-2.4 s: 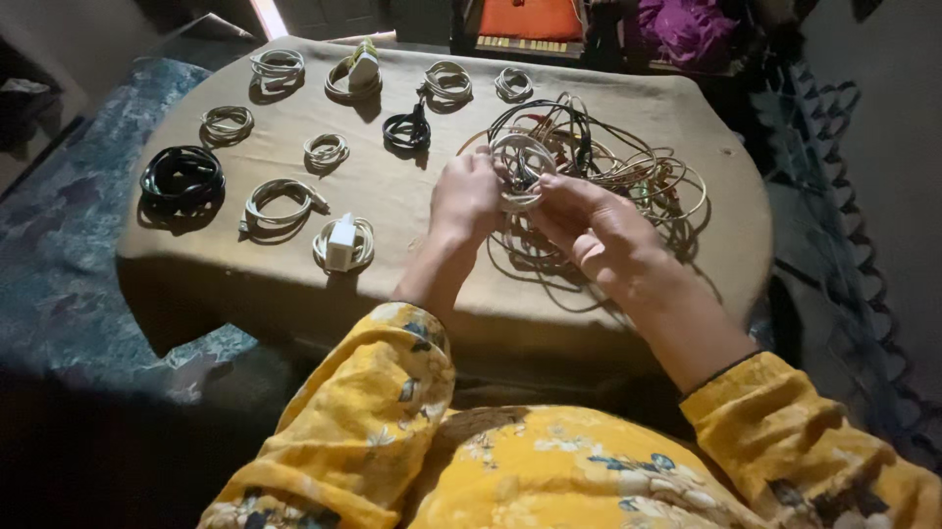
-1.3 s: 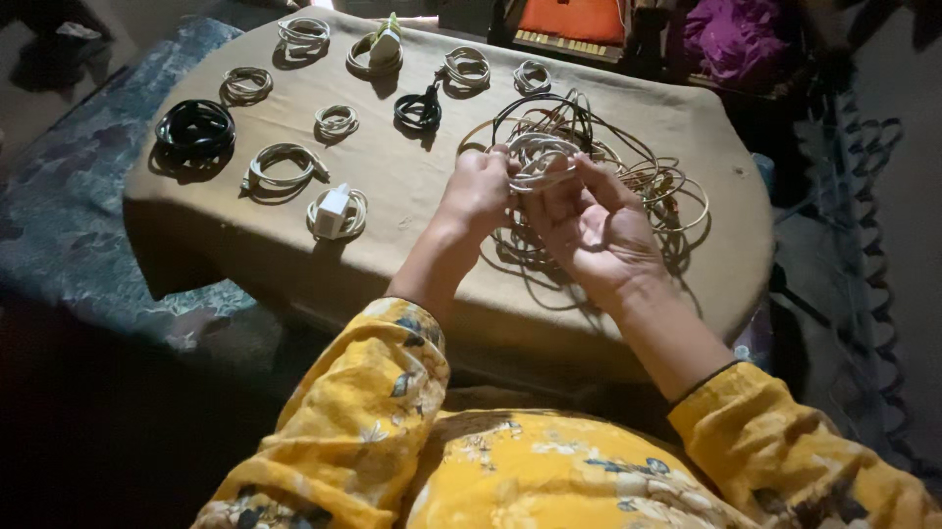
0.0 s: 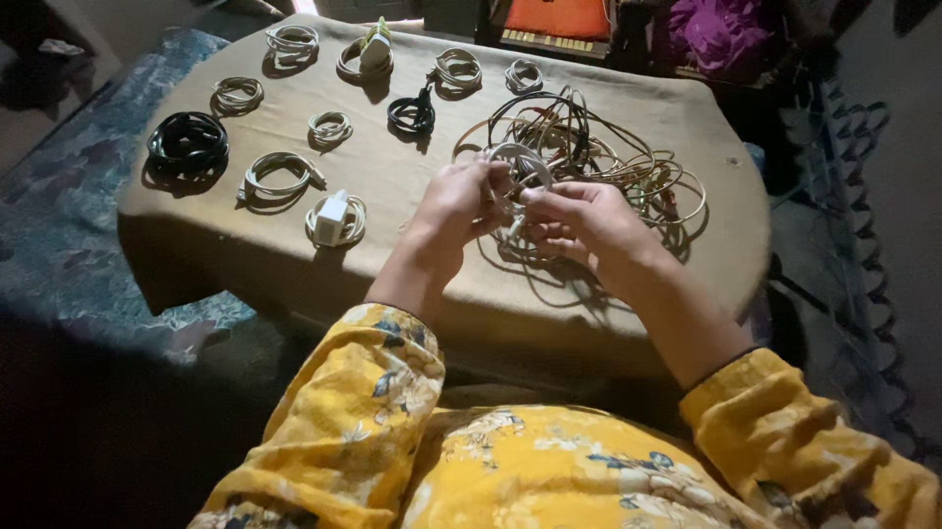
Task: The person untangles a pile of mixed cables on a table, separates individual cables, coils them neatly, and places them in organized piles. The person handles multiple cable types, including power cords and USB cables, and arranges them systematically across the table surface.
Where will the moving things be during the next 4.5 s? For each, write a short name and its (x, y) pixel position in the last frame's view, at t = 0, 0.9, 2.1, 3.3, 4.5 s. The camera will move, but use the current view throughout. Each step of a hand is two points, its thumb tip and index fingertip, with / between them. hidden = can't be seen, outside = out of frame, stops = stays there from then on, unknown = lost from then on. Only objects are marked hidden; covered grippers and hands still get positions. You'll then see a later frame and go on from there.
white coiled cable: (517, 179) (517, 189) (504, 175) (490, 149) (467, 152)
left hand: (483, 158)/(504, 176) (478, 174)/(485, 188) (488, 162)/(483, 169) (468, 149)/(469, 154) (459, 148)/(457, 155)
right hand: (529, 197)/(527, 208) (536, 207)/(526, 216) (509, 206)/(507, 218) (506, 157)/(504, 161) (478, 167)/(496, 165)

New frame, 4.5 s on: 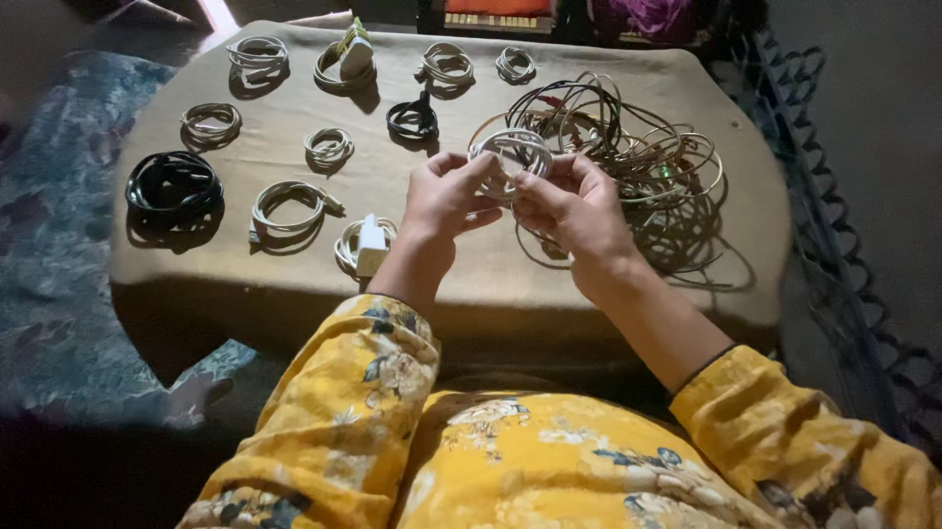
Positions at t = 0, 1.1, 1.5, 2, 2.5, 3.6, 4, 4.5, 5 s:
white coiled cable: (509, 160) (456, 191) (449, 183) stops
tangled pile of mixed cables: (615, 159) (615, 159) (615, 159) (623, 154) (639, 157) (627, 161) (623, 158) (619, 159) (632, 164)
beige cable with green tape: hidden hidden hidden (635, 174) (644, 156) (642, 196) (641, 194) (683, 178) (756, 219)
left hand: (492, 156)/(485, 163) (449, 177)/(454, 192) (496, 167)/(501, 169) (586, 168)/(579, 165) (602, 184)/(582, 153) (626, 169)/(620, 175) (640, 181)/(599, 166) (619, 176)/(587, 155) (582, 190)/(565, 152)
right hand: (524, 174)/(538, 170) (473, 193)/(475, 193) (517, 162)/(516, 162) (605, 187)/(608, 176) (692, 143)/(685, 146) (675, 198)/(668, 191) (666, 197)/(661, 193) (752, 162)/(732, 179) (809, 165)/(789, 181)

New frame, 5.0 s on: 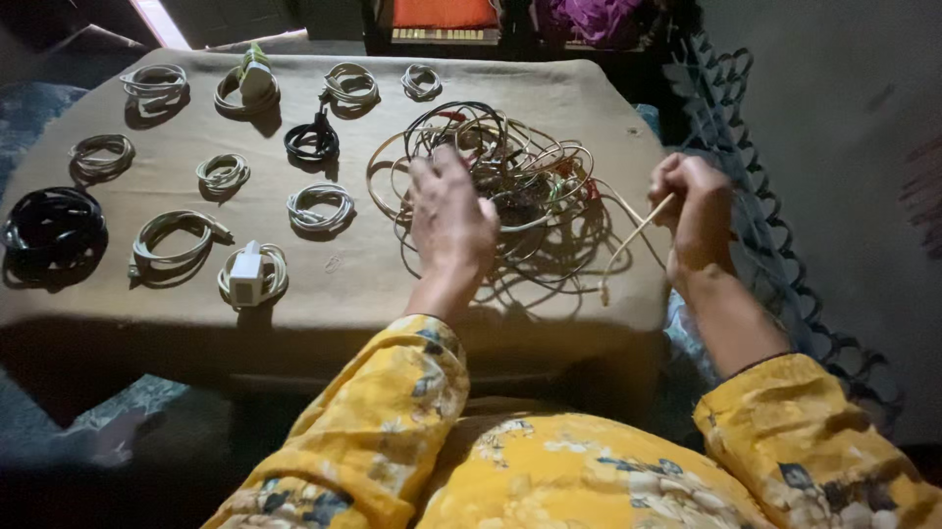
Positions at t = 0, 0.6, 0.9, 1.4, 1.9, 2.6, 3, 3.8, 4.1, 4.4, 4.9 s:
tangled pile of mixed cables: (497, 184) (480, 177) (478, 177) (477, 177) (485, 179) (481, 189) (494, 210) (501, 212) (499, 219) (513, 210) (503, 211)
beige cable with green tape: (640, 228) (587, 245) (584, 235) (586, 188) (532, 175) (460, 222) (441, 275) (465, 274) (465, 278) (492, 196) (494, 141)
left hand: (471, 207)/(450, 171) (539, 249)/(526, 214) (517, 227)/(511, 219) (516, 214)/(498, 207) (490, 200)/(495, 192) (407, 196)/(438, 205) (429, 226)/(402, 220) (447, 179)/(458, 187) (464, 185)/(475, 199) (473, 188)/(469, 204) (450, 181)/(457, 205)
right hand: (676, 174)/(661, 190) (604, 240)/(631, 196) (609, 229)/(622, 202) (613, 201)/(611, 192) (614, 214)/(585, 217) (533, 202)/(503, 199) (467, 189)/(468, 184) (460, 186)/(469, 185) (470, 179)/(468, 194) (565, 98)/(548, 103) (543, 83)/(522, 84)

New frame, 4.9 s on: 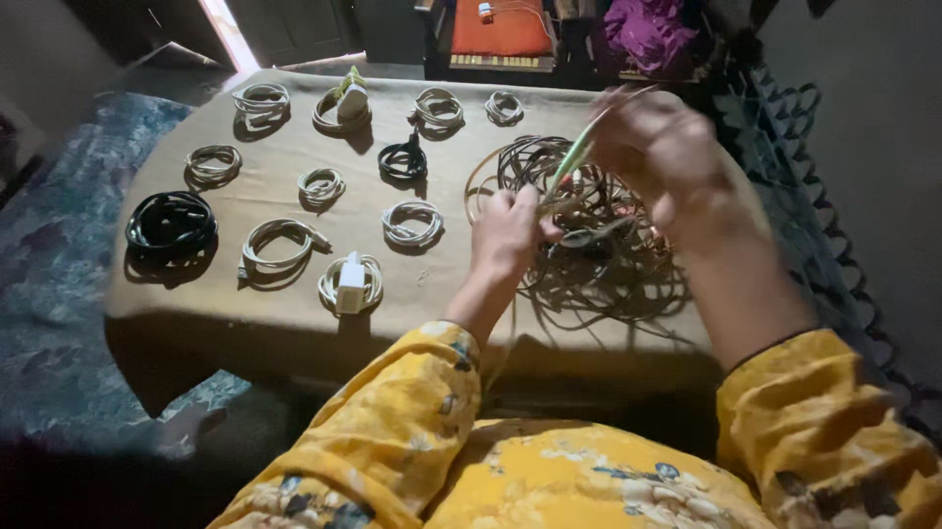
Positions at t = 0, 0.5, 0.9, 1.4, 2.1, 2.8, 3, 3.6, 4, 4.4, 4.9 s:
beige cable with green tape: (574, 154) (615, 115) (637, 143) (642, 176) (653, 177) (682, 210) (680, 212) (692, 215) (694, 220) (696, 219) (565, 188)
left hand: (527, 192)/(529, 215) (520, 192)/(516, 212) (541, 182)/(537, 205) (528, 184)/(524, 206) (505, 216)/(486, 172) (534, 202)/(502, 190) (536, 204)/(510, 198) (525, 158)/(540, 163) (534, 168)/(542, 175) (532, 172)/(537, 182) (487, 154)/(497, 148)
right hand: (634, 100)/(611, 100) (599, 147)/(575, 168) (550, 179)/(548, 219) (589, 163)/(563, 181) (631, 218)/(664, 267) (551, 201)/(554, 201) (543, 206)/(543, 204) (551, 180)/(541, 174) (563, 162)/(546, 177) (544, 165)/(548, 182) (620, 181)/(628, 171)

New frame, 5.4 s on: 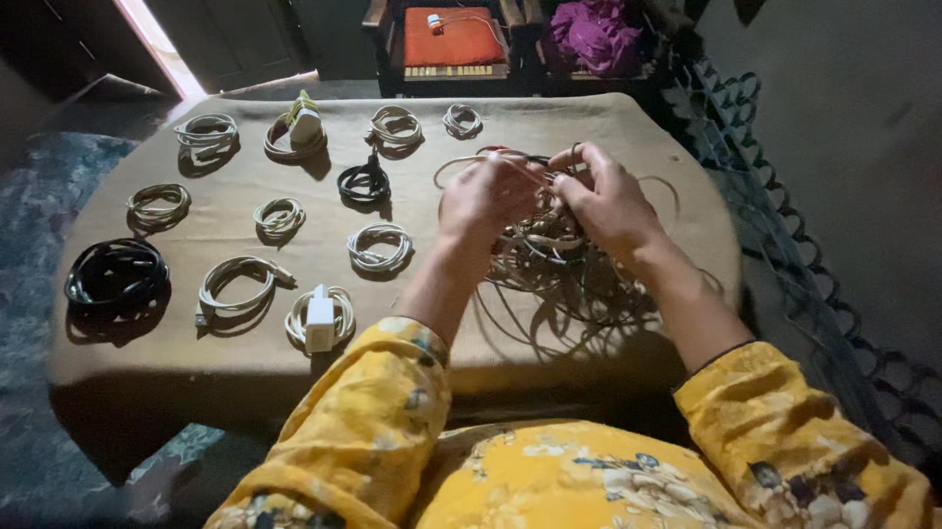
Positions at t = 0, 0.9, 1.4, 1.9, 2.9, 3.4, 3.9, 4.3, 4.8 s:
tangled pile of mixed cables: (556, 235) (547, 237) (528, 223) (537, 224) (533, 225) (527, 221) (522, 225) (528, 239) (546, 248)
beige cable with green tape: (493, 165) (467, 111) (382, 158) (559, 160) (480, 319) (487, 291) (487, 291) (521, 256) (594, 100)
left hand: (495, 162)/(519, 167) (483, 153)/(504, 163) (379, 161)/(377, 165) (546, 224)/(534, 211) (435, 255)/(441, 278) (477, 185)/(457, 216) (469, 160)/(484, 155) (487, 148)/(495, 163) (488, 163)/(487, 192)
right hand: (561, 181)/(558, 167) (551, 189)/(539, 173) (576, 184)/(568, 170) (559, 183)/(552, 167) (549, 163)/(547, 152) (530, 137)/(530, 135) (505, 153)/(493, 154) (513, 144)/(515, 148) (651, 47)/(634, 55)

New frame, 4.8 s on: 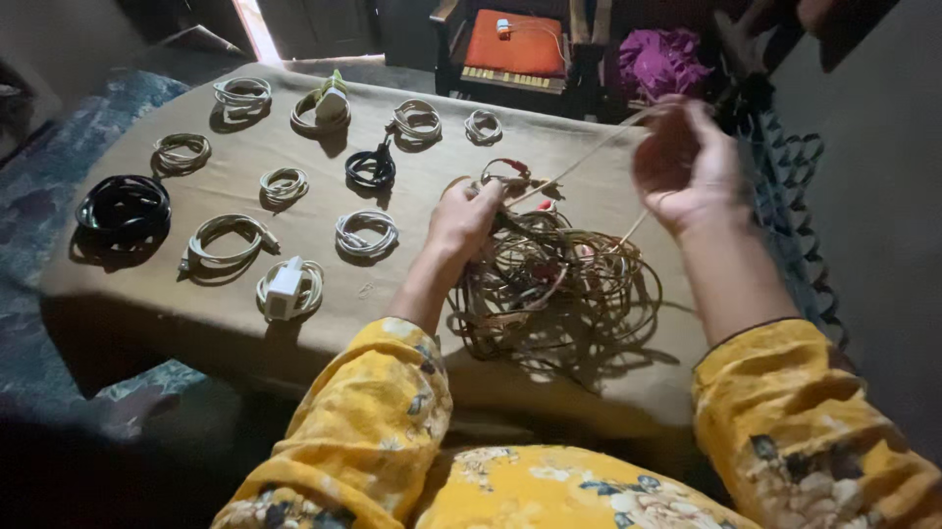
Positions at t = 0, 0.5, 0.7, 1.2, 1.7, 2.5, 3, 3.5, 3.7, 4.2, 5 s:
tangled pile of mixed cables: (545, 276) (532, 272) (539, 275) (544, 278) (536, 264) (542, 269) (541, 284) (537, 282) (532, 281) (531, 284) (572, 212)
beige cable with green tape: (603, 144) (528, 180) (622, 136) (616, 176) (618, 194) (633, 208) (658, 203) (658, 201) (654, 205) (671, 249) (671, 249)
left hand: (496, 185)/(492, 213) (514, 182)/(507, 216) (486, 184)/(488, 220) (528, 190)/(523, 208) (493, 189)/(489, 191) (493, 179)/(473, 223) (568, 177)/(558, 162) (545, 243)/(520, 236) (532, 241)/(515, 233) (540, 201)/(564, 199) (559, 208)/(546, 212)
right hand: (677, 95)/(659, 101) (534, 181)/(525, 184) (707, 106)/(703, 99) (563, 166)/(545, 175) (646, 166)/(624, 171) (635, 226)/(622, 233) (594, 247)/(580, 232) (573, 264)/(582, 265) (581, 269)/(578, 261) (553, 236)/(552, 243) (564, 231)/(543, 230)

